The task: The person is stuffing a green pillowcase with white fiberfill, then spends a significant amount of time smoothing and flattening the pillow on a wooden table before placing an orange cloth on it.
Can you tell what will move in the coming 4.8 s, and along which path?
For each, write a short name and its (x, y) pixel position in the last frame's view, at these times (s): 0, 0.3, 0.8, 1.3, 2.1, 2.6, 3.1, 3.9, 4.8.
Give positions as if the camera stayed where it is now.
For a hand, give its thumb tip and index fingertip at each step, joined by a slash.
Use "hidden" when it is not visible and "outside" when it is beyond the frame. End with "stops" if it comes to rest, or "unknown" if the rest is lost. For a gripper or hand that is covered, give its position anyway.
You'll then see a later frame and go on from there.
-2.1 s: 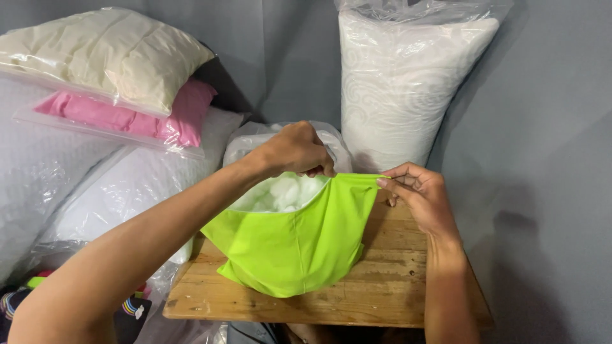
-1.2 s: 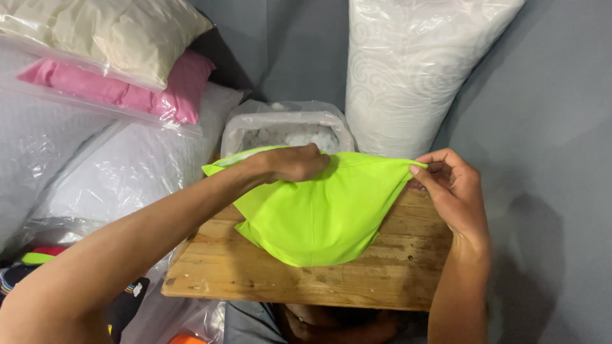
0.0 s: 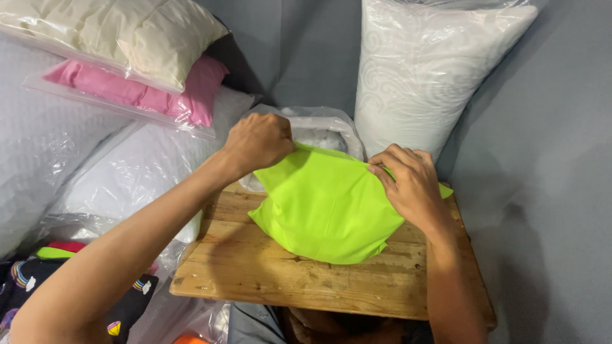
lime green pillow: (330, 204) (339, 199) (340, 196) (341, 221) (336, 240) (331, 245) stops
left hand: (287, 143)/(286, 146) (259, 128)/(254, 127) (282, 147)/(279, 144) (261, 251)/(273, 250) (343, 242)/(342, 206) (336, 250)/(336, 217) (352, 213)/(354, 196) (357, 206)/(351, 185) (334, 193)/(316, 177)
right hand: (372, 170)/(369, 167) (385, 170)/(382, 165) (428, 183)/(424, 184) (423, 287)/(417, 287) (331, 231)/(343, 205) (327, 240)/(338, 215) (325, 241)/(336, 218) (340, 233)/(340, 215) (348, 198)/(358, 184)

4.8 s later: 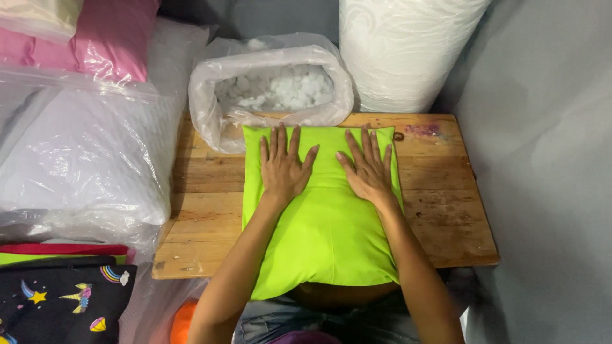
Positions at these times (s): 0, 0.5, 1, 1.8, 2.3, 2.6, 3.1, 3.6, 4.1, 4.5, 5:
left hand: (319, 149)/(297, 129) (301, 141)/(278, 127) (322, 183)/(318, 154) (297, 184)/(283, 158) (272, 186)/(261, 160) (341, 201)/(326, 166) (325, 215)/(307, 182) (284, 242)/(272, 209) (327, 171)/(321, 135) (334, 151)/(318, 134) (306, 137)/(288, 128)
right hand: (337, 153)/(348, 133) (369, 162)/(381, 142) (317, 184)/(324, 159) (352, 185)/(360, 160) (383, 193)/(391, 170) (319, 207)/(318, 172) (327, 220)/(341, 189) (378, 233)/(394, 205) (347, 178)/(351, 149) (322, 163)/(328, 134) (357, 147)/(374, 133)

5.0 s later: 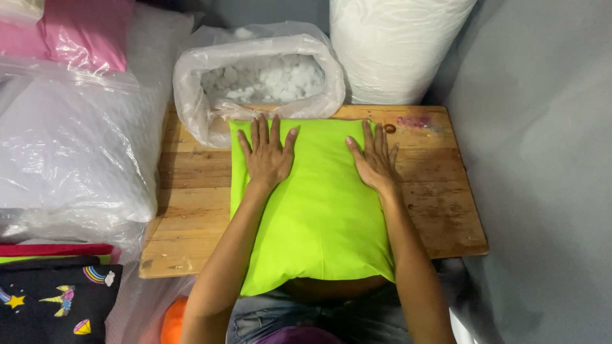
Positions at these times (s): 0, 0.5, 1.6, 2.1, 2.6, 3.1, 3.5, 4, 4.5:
left hand: (296, 128)/(277, 119) (273, 129)/(260, 119) (260, 149)/(247, 173) (262, 178)/(233, 161) (316, 137)/(304, 120) (321, 152)/(306, 134) (317, 157)/(304, 133) stops
right hand: (348, 138)/(365, 124) (393, 170)/(395, 157) (381, 231)/(402, 196) (388, 189)/(400, 162) (318, 145)/(315, 118) (322, 151)/(317, 133) (338, 150)/(342, 131) (334, 135)/(335, 117) (318, 135)/(321, 110)

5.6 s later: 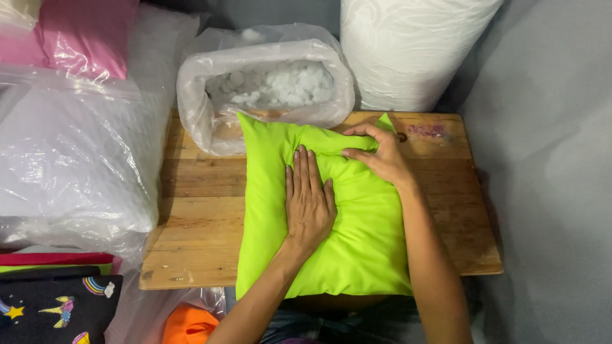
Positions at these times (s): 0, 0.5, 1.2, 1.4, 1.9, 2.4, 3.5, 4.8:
left hand: (328, 181)/(311, 152) (330, 180)/(314, 152) (326, 175)/(314, 146) (325, 173)/(311, 143) (302, 163)/(291, 139) (278, 183)/(271, 154) (315, 216)/(308, 184) (275, 184)/(273, 191)
right hand: (344, 152)/(344, 131) (348, 141)/(347, 139) (326, 170)/(326, 150) (329, 171)/(330, 148) (335, 174)/(336, 150) (370, 193)/(377, 166) (324, 219)/(327, 187) (390, 191)/(397, 180)

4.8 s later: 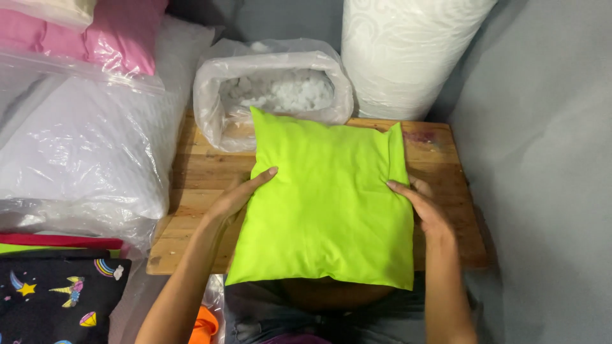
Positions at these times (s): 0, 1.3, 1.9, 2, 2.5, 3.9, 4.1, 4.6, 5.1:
left hand: (285, 166)/(280, 178) (334, 195)/(328, 169) (267, 198)/(256, 174) (264, 200)/(253, 176) (351, 182)/(339, 150) (292, 142)/(271, 129) (281, 148)/(270, 131) (344, 197)/(330, 168) (325, 191)/(319, 165)
right hand: (387, 182)/(393, 175) (328, 199)/(329, 171) (359, 211)/(370, 185) (365, 216)/(378, 189) (362, 187)/(361, 156) (354, 150)/(363, 138) (364, 150)/(373, 141) (316, 207)/(314, 178) (351, 208)/(359, 182)

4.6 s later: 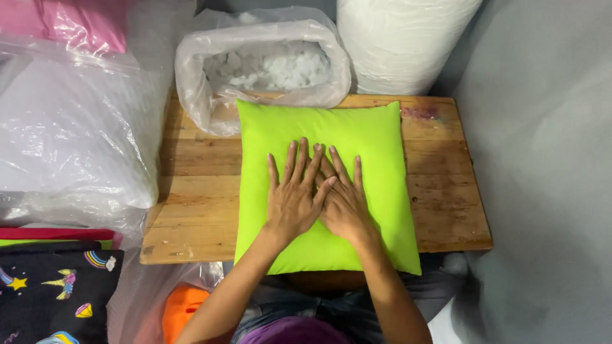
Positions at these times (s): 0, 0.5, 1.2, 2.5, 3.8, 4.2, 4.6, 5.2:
lime green pillow: (324, 189) (323, 186) (316, 188) (323, 189) (315, 181) (320, 188) (322, 188) (316, 183)
left hand: (335, 180)/(321, 149) (316, 174)/(309, 146) (311, 178)/(304, 148) (220, 198)/(204, 178) (293, 137)/(287, 116) (253, 149)/(240, 135) (277, 173)/(261, 173) (232, 188)/(248, 188)
right hand: (307, 191)/(304, 160) (345, 190)/(353, 162) (429, 208)/(432, 198) (319, 193)/(326, 163) (338, 144)/(349, 120) (378, 149)/(398, 140) (378, 176)/(386, 171) (404, 190)/(400, 159)

